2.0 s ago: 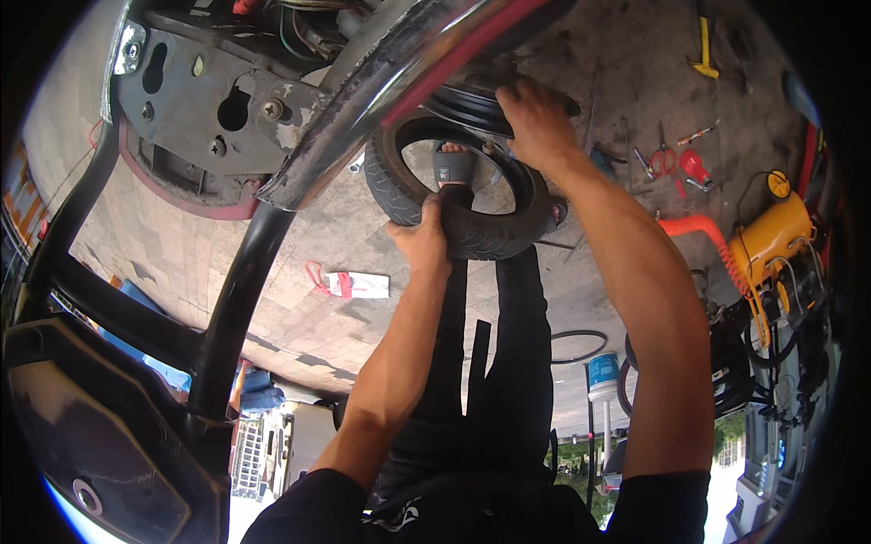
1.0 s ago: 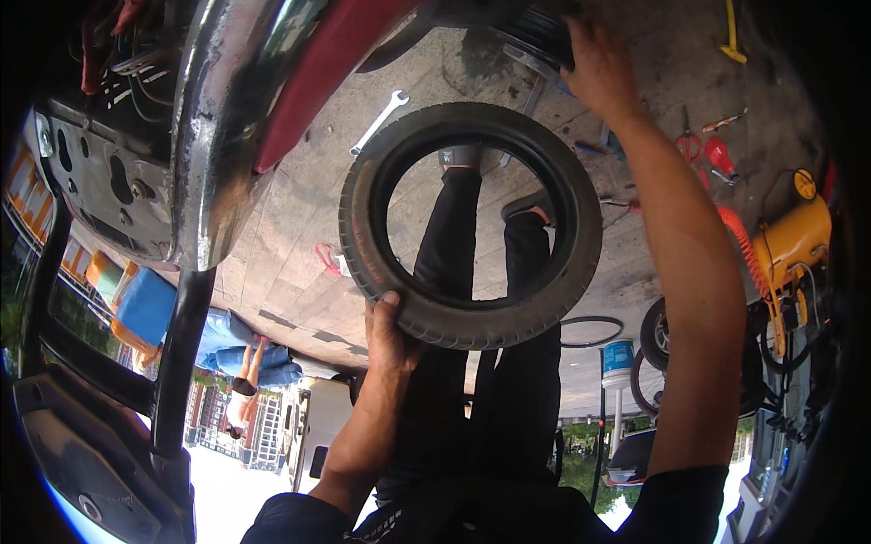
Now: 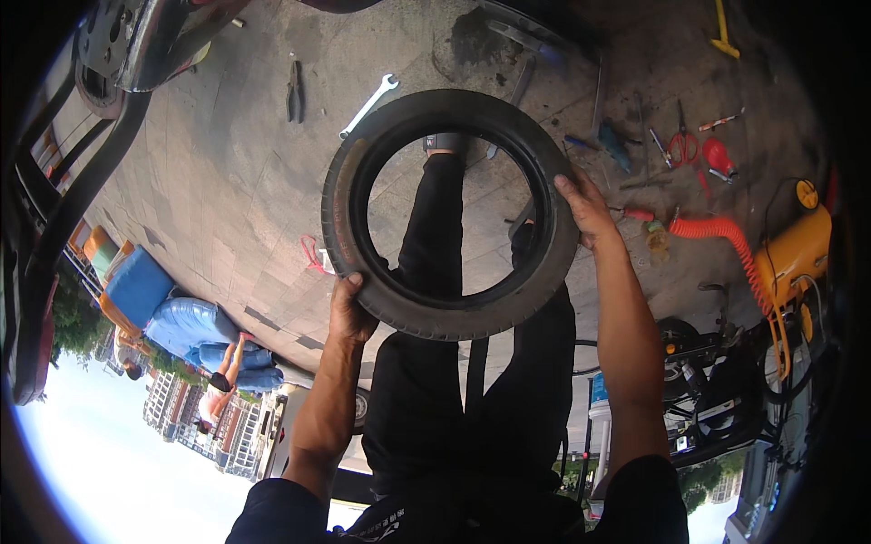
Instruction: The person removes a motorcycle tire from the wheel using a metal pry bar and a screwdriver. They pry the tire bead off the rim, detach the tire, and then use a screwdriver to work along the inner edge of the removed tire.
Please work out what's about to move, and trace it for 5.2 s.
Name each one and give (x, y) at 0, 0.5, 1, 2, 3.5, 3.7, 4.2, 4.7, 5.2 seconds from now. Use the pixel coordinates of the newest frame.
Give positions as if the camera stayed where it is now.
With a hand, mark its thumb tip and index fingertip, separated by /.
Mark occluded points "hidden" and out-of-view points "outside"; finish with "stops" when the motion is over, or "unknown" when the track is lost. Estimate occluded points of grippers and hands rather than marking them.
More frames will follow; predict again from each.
black motorcycle tire: (452, 214) (434, 212) (410, 204) (450, 174) (455, 179) stops
red-handled screwdriver: (631, 214) (631, 214) (631, 214) (623, 211) (441, 205) (434, 202) (425, 205) stops
left hand: (354, 276)/(370, 257) (375, 254)/(379, 238) (369, 241)/(384, 230) (427, 232)/(437, 241) (390, 165)/(381, 153) stops
right hand: (557, 173)/(559, 159) (552, 230)/(554, 224) (512, 328)/(519, 324) (618, 197)/(624, 192) (448, 191)/(451, 170) (441, 187)/(447, 167) (430, 189)/(436, 169) (425, 188)/(432, 168) (429, 182)/(439, 167)

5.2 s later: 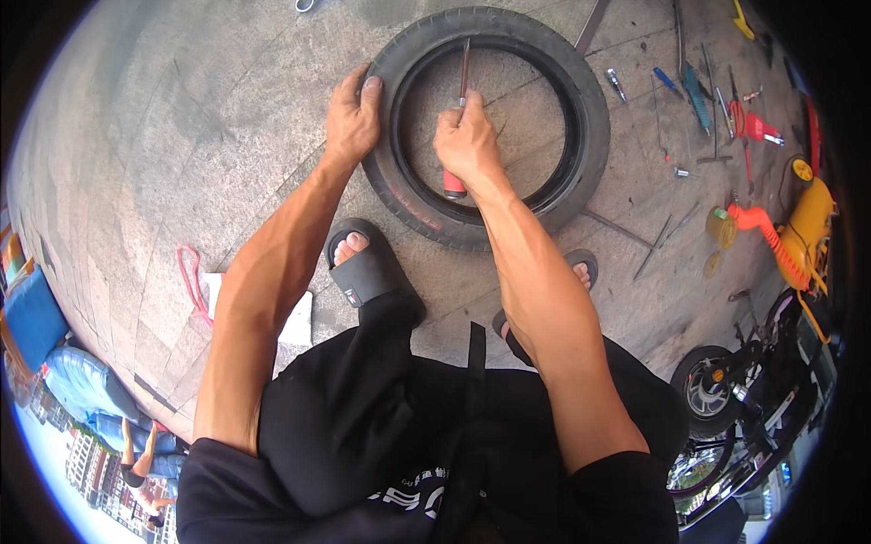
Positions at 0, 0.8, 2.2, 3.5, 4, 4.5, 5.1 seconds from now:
red-handled screwdriver: (460, 116) (451, 118) (449, 131) (464, 118) (495, 110) (495, 108) (455, 124)
right hand: (449, 111)/(465, 93) (439, 113)/(448, 112) (435, 130)/(442, 83) (455, 120)/(465, 68) (482, 115)/(490, 65) (475, 115)/(487, 64) (450, 132)/(455, 80)

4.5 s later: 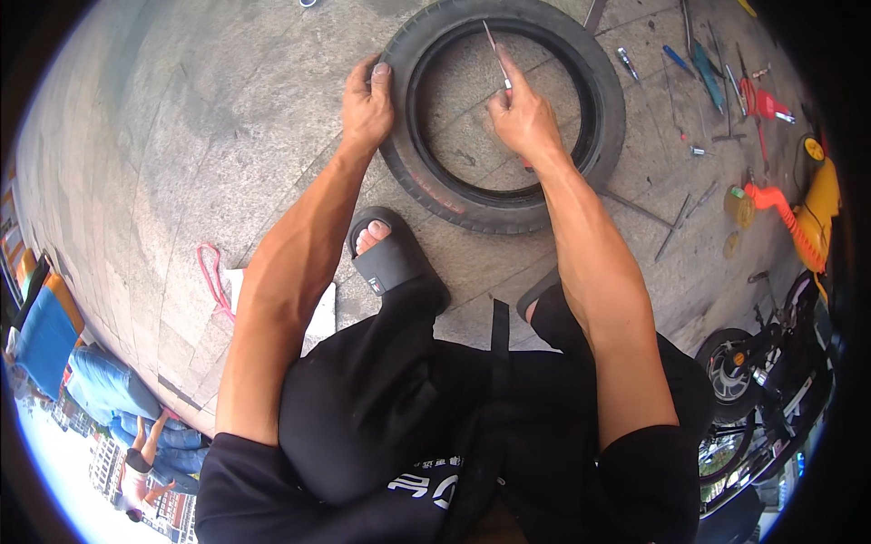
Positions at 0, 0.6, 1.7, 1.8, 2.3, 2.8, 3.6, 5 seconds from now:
red-handled screwdriver: (509, 91) (470, 109) (485, 101) (477, 105) (466, 112) (465, 114) (473, 104) (479, 100)
right hand: (490, 99)/(498, 47) (466, 116)/(467, 65) (469, 104)/(481, 57) (458, 108)/(469, 61) (457, 112)/(460, 62) (449, 118)/(458, 67) (466, 105)/(462, 56) (479, 110)/(439, 74)

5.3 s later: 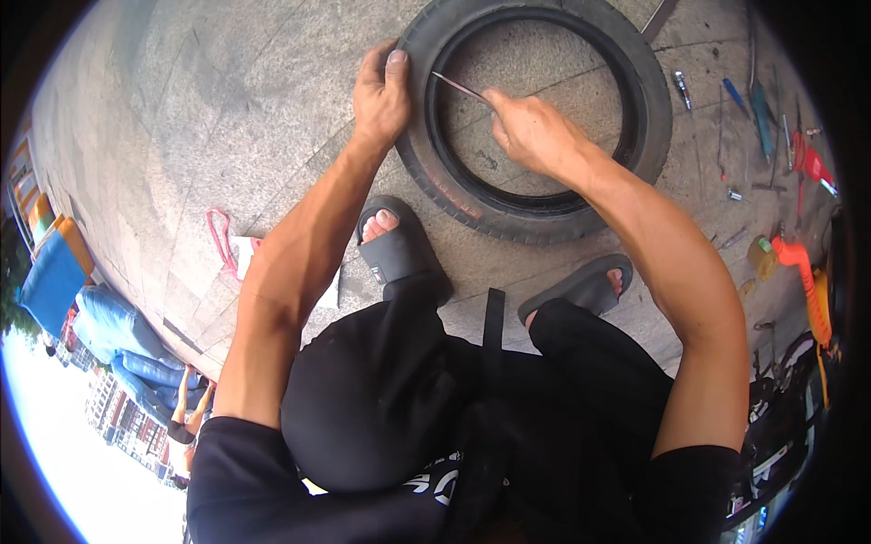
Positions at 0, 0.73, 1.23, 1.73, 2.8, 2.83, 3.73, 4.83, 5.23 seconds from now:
red-handled screwdriver: (501, 109) (503, 102) (491, 133) (493, 115) (492, 137) (493, 144) (437, 197) (432, 173) (432, 179)
right hand: (502, 120)/(491, 95) (500, 110)/(499, 95) (491, 146)/(491, 135) (495, 129)/(495, 119) (494, 148)/(502, 143) (495, 153)/(504, 148) (432, 155)/(418, 189) (431, 143)/(414, 178) (430, 146)/(412, 180)

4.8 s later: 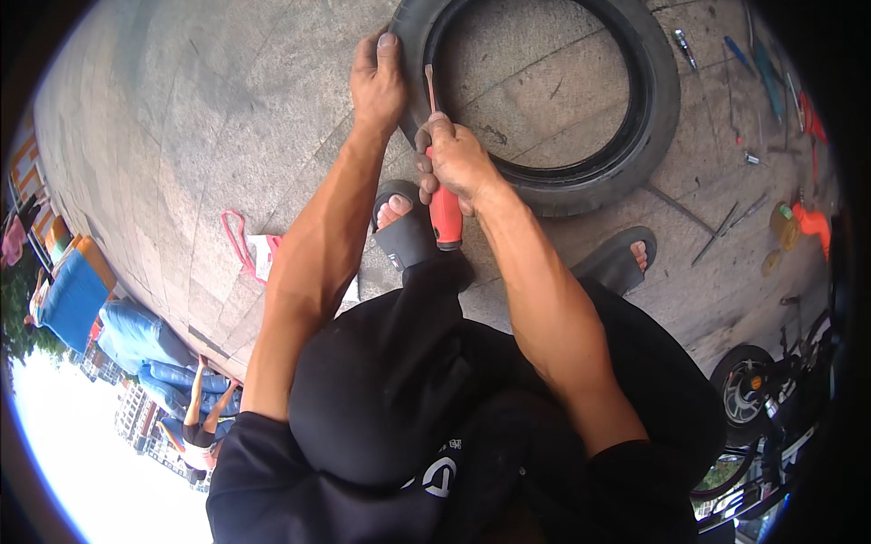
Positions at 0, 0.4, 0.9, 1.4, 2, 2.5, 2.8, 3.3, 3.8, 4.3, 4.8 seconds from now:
red-handled screwdriver: (440, 152) (440, 158) (441, 161) (431, 141) (439, 152) (440, 150) (440, 111) (435, 141) (434, 130) (430, 138) (446, 111)
right hand: (436, 122)/(422, 159) (435, 125)/(420, 160) (433, 124)/(422, 160) (432, 99)/(411, 123) (436, 116)/(436, 82) (437, 110)/(436, 79) (441, 73)/(443, 44) (435, 102)/(435, 68) (433, 86)/(432, 56) (434, 97)/(437, 63) (450, 69)/(453, 44)

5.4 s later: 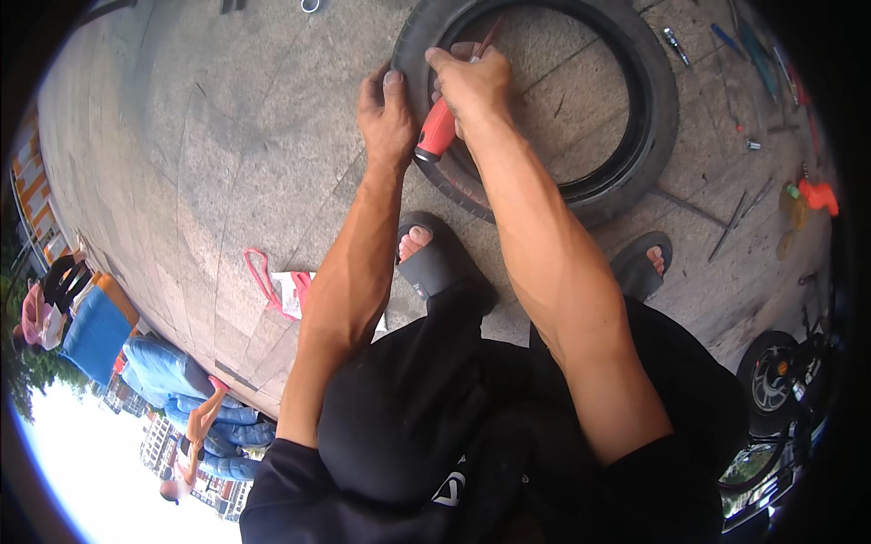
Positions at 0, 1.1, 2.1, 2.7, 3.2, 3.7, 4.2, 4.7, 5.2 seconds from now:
red-handled screwdriver: (456, 92) (466, 142) (450, 145) (440, 142) (484, 121) (519, 89) (497, 88) (492, 121) (490, 115)
right hand: (428, 49)/(449, 51) (472, 97)/(448, 106) (451, 100)/(428, 117) (443, 96)/(421, 111) (497, 70)/(475, 74) (496, 57)/(495, 46) (483, 87)/(493, 85) (481, 117)/(491, 112) (477, 112)/(489, 113)

